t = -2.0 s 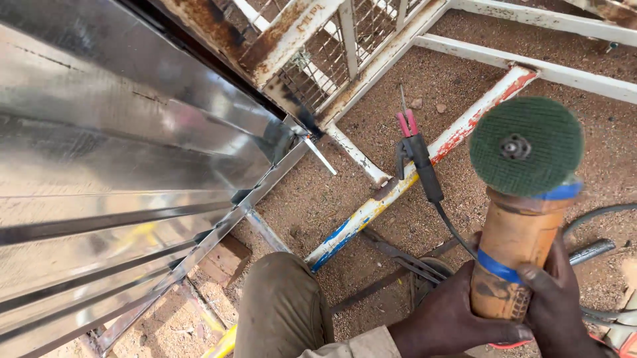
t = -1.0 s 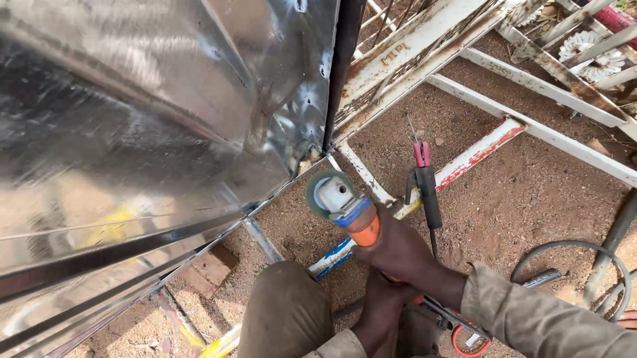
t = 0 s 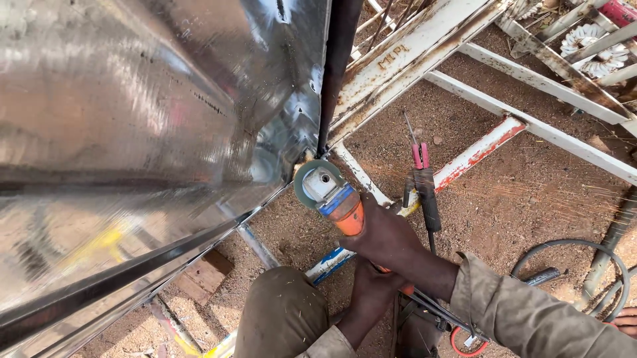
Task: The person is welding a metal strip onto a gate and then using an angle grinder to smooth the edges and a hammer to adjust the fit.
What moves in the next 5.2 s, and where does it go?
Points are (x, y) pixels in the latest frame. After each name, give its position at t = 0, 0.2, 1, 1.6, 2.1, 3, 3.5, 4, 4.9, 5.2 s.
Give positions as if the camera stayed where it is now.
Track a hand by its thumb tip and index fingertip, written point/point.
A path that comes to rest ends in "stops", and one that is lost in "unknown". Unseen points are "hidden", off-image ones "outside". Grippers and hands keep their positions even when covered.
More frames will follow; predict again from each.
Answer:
orange angle grinder: (345, 213) (345, 212) (349, 212) (372, 216) (351, 214) (381, 207) (360, 212) (487, 239) (487, 260) (463, 257)
left hand: (412, 270)/(403, 254) (414, 268)/(406, 252) (416, 268)/(408, 251) (435, 284)/(408, 244) (423, 274)/(410, 251) (425, 273)/(408, 246) (424, 274)/(407, 248) (455, 323)/(444, 270) (481, 330)/(474, 294) (451, 338)/(440, 291)
right hand: (340, 245)/(362, 206) (340, 243)/(363, 206) (345, 240)/(366, 204) (361, 245)/(385, 207) (347, 245)/(369, 206) (364, 228)/(384, 200) (353, 238)/(376, 206) (482, 228)/(467, 221) (493, 261)/(462, 244) (465, 264)/(436, 250)

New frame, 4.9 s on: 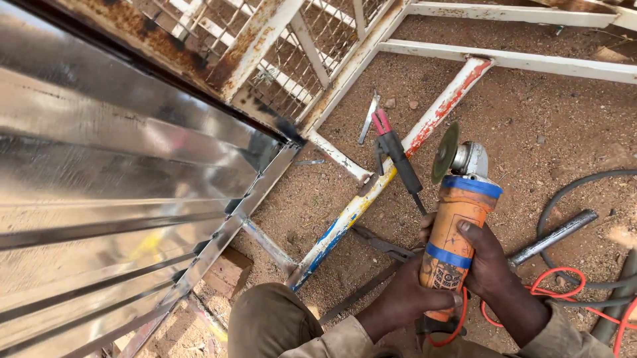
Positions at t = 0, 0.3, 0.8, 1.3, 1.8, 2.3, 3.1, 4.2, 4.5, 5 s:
orange angle grinder: (458, 224) (425, 226) (298, 260) (279, 261) (278, 254) (287, 252) (309, 204) (589, 126) (591, 120) (572, 110)
metal-handled hammer: (545, 243) (545, 243) (545, 243) (545, 243) (545, 243) (545, 243) (545, 243) (545, 243) (545, 243) (556, 254)
left hand: (455, 298)/(454, 262) (414, 308)/(412, 264) (291, 310)/(311, 307) (270, 309)/(288, 291) (271, 303)/(281, 273) (260, 299)/(284, 279) (310, 277)/(297, 235) (337, 243)/(331, 217) (345, 248)/(341, 220) (352, 241)/(344, 222)
right hand: (461, 223)/(435, 212) (436, 232)/(415, 223) (322, 239)/(316, 245) (288, 240)/(296, 243) (285, 231)/(279, 235) (299, 224)/(289, 229) (287, 219)/(305, 198) (597, 165)/(610, 118) (597, 158)/(609, 116) (566, 268)/(549, 241)

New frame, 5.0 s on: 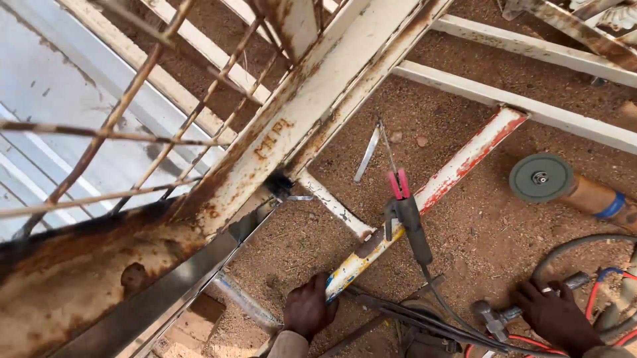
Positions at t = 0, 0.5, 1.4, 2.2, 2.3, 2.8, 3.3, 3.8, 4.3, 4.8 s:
metal-handled hammer: (523, 309) (463, 279) (320, 207) (323, 204) (321, 205) (318, 208) (374, 288) (318, 318) (306, 280) (314, 272)
pink and black welding electrode holder: (409, 216) (409, 216) (409, 216) (409, 216) (409, 216) (409, 216) (409, 216) (399, 208) (410, 184) (439, 182)
left hand: (336, 300)/(327, 276) (336, 304)/(326, 284) (333, 306)/(320, 283) (339, 307)/(324, 283) (337, 306)/(324, 284) (338, 303)/(324, 285) (328, 318)/(326, 289) (306, 348)/(307, 340) (301, 310)/(303, 306) (305, 301)/(305, 280)

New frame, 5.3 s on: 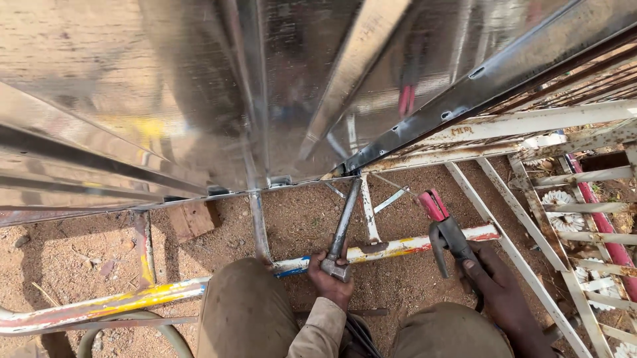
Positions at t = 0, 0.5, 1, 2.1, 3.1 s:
right hand: (464, 266)/(457, 249) (443, 282)/(457, 250) (440, 281)/(457, 249) (443, 283)/(459, 250) (449, 279)/(464, 252)

